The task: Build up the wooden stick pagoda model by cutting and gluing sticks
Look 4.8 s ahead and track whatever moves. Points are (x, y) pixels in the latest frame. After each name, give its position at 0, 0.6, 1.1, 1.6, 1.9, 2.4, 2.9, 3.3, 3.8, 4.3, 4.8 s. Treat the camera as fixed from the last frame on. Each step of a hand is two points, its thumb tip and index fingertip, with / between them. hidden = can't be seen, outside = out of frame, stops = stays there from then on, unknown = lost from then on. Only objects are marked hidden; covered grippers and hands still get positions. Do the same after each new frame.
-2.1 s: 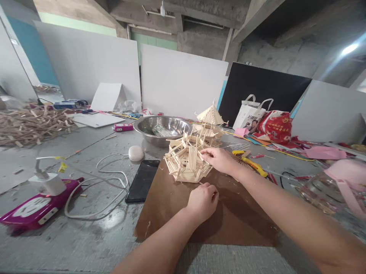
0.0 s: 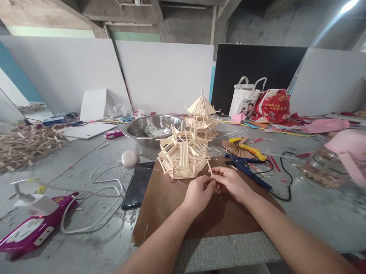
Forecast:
thin wooden stick: (210, 168) (206, 171) (208, 169) (203, 172) (201, 173) (202, 170) stops
left hand: (213, 182)/(215, 189) (210, 184)/(212, 187) (209, 181)/(211, 182) (208, 173)/(205, 182) (204, 169)/(201, 179) (210, 173)/(207, 182) (211, 174)/(210, 183) stops
right hand: (210, 176)/(209, 173) (208, 177)/(210, 178) (211, 178)/(209, 177) (211, 181)/(207, 180) (209, 181)/(208, 183) (209, 181)/(210, 189) (210, 180)/(210, 189) (210, 180)/(211, 189) (209, 181)/(209, 189) stops

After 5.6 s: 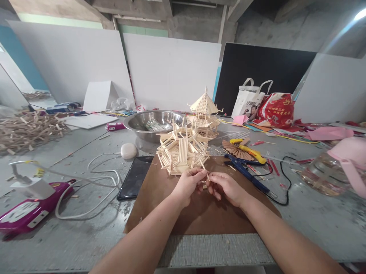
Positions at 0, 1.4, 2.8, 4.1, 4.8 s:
thin wooden stick: (204, 167) (195, 144) (194, 148) (193, 148) (196, 144)
left hand: (208, 171)/(208, 178) (208, 176)/(209, 182) (208, 179)/(211, 186) stops
right hand: (209, 177)/(208, 187) (203, 152)/(199, 147) (200, 156)/(193, 150) (200, 156)/(195, 151) (204, 152)/(199, 148)

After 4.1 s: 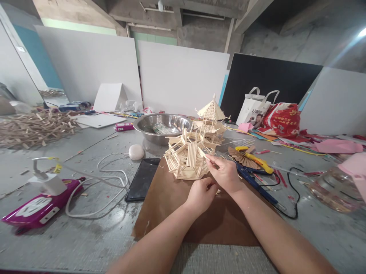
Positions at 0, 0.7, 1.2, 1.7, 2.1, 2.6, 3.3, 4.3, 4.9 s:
thin wooden stick: (202, 153) (206, 149) (221, 178) (219, 185) (223, 166) (214, 141) stops
left hand: (215, 185)/(219, 192) (216, 185)/(219, 192) (217, 182)/(218, 176) (219, 187)/(219, 190) (212, 178)/(211, 171) (215, 183)/(218, 184) stops
right hand: (209, 161)/(204, 156) (214, 157)/(208, 153) (230, 178)/(224, 176) (224, 186)/(218, 184) (235, 169)/(230, 168) (225, 142)/(222, 143) (220, 143)/(218, 143) stops

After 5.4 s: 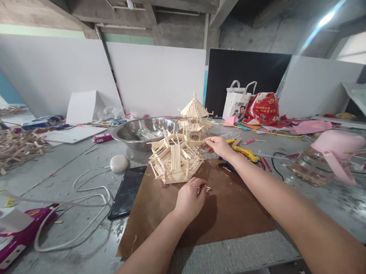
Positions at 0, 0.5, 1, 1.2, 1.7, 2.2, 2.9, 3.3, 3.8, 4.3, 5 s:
thin wooden stick: (197, 142) (198, 141) (197, 142) (197, 142) (197, 142) (197, 142) (197, 141) (203, 142) (208, 183) (204, 180) (199, 175)
blue ratchet cutter: (228, 166) (228, 166) (228, 166) (228, 166) (228, 166) (228, 166) (228, 166) (228, 166) (228, 166) (228, 166) (238, 165)
left hand: (204, 186)/(207, 186) (203, 186)/(208, 186) (203, 187)/(208, 186) (204, 187)/(208, 186) (203, 186)/(208, 186) (203, 186)/(208, 186) (203, 186)/(208, 187) (203, 186)/(207, 186) (208, 186)/(208, 182) (207, 190)/(204, 194) (199, 176)/(198, 187)
right hand: (205, 141)/(202, 142) (207, 142)/(204, 143) (206, 142)/(203, 144) (206, 142)/(202, 143) (206, 143)/(203, 143) (206, 143)/(203, 143) (206, 143)/(204, 142) (213, 144)/(210, 144) (214, 185)/(207, 185) (215, 187)/(210, 189) (239, 170)/(244, 171)

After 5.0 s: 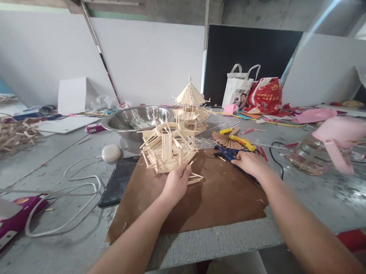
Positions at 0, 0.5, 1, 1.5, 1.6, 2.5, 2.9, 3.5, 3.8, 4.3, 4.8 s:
thin wooden stick: (190, 165) (191, 165) (193, 165) (192, 164) (192, 164) (199, 168) (193, 164) stops
blue ratchet cutter: (231, 155) (227, 154) (244, 126) (242, 128) (236, 133) (228, 148) (220, 156) (205, 169) stops
left hand: (190, 166)/(189, 177) (191, 167)/(189, 178) (193, 168)/(190, 180) (193, 167)/(191, 177) (193, 166)/(192, 177) (200, 171)/(200, 181) (194, 167)/(192, 179) (195, 170)/(193, 182) stops
right hand: (233, 161)/(238, 161) (236, 160)/(238, 161) (246, 139)/(242, 141) (246, 141)/(242, 148) (240, 146)/(236, 151) (223, 171)/(211, 155) (220, 170)/(216, 157) (215, 179)/(208, 161) (215, 178)/(209, 162) (216, 179)/(210, 165) (218, 178)/(208, 165)

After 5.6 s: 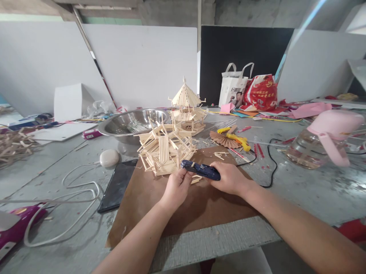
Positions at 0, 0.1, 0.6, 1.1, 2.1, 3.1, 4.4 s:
thin wooden stick: (192, 166) (192, 166) (206, 168) (206, 169) (206, 168) (194, 167) (200, 172)
blue ratchet cutter: (202, 170) (202, 169) (224, 165) (224, 167) (224, 167) (205, 170) (209, 172)
left hand: (192, 171)/(191, 182) (192, 171)/(190, 182) (193, 172)/(194, 173) (191, 172)/(193, 173) (191, 171)/(193, 173) (191, 173)/(193, 177) (197, 177)/(200, 183)
right hand: (209, 179)/(210, 174) (209, 178)/(210, 175) (221, 157)/(232, 177) (219, 157)/(232, 177) (219, 158)/(231, 180) (213, 181)/(206, 165) (220, 182)/(208, 167)

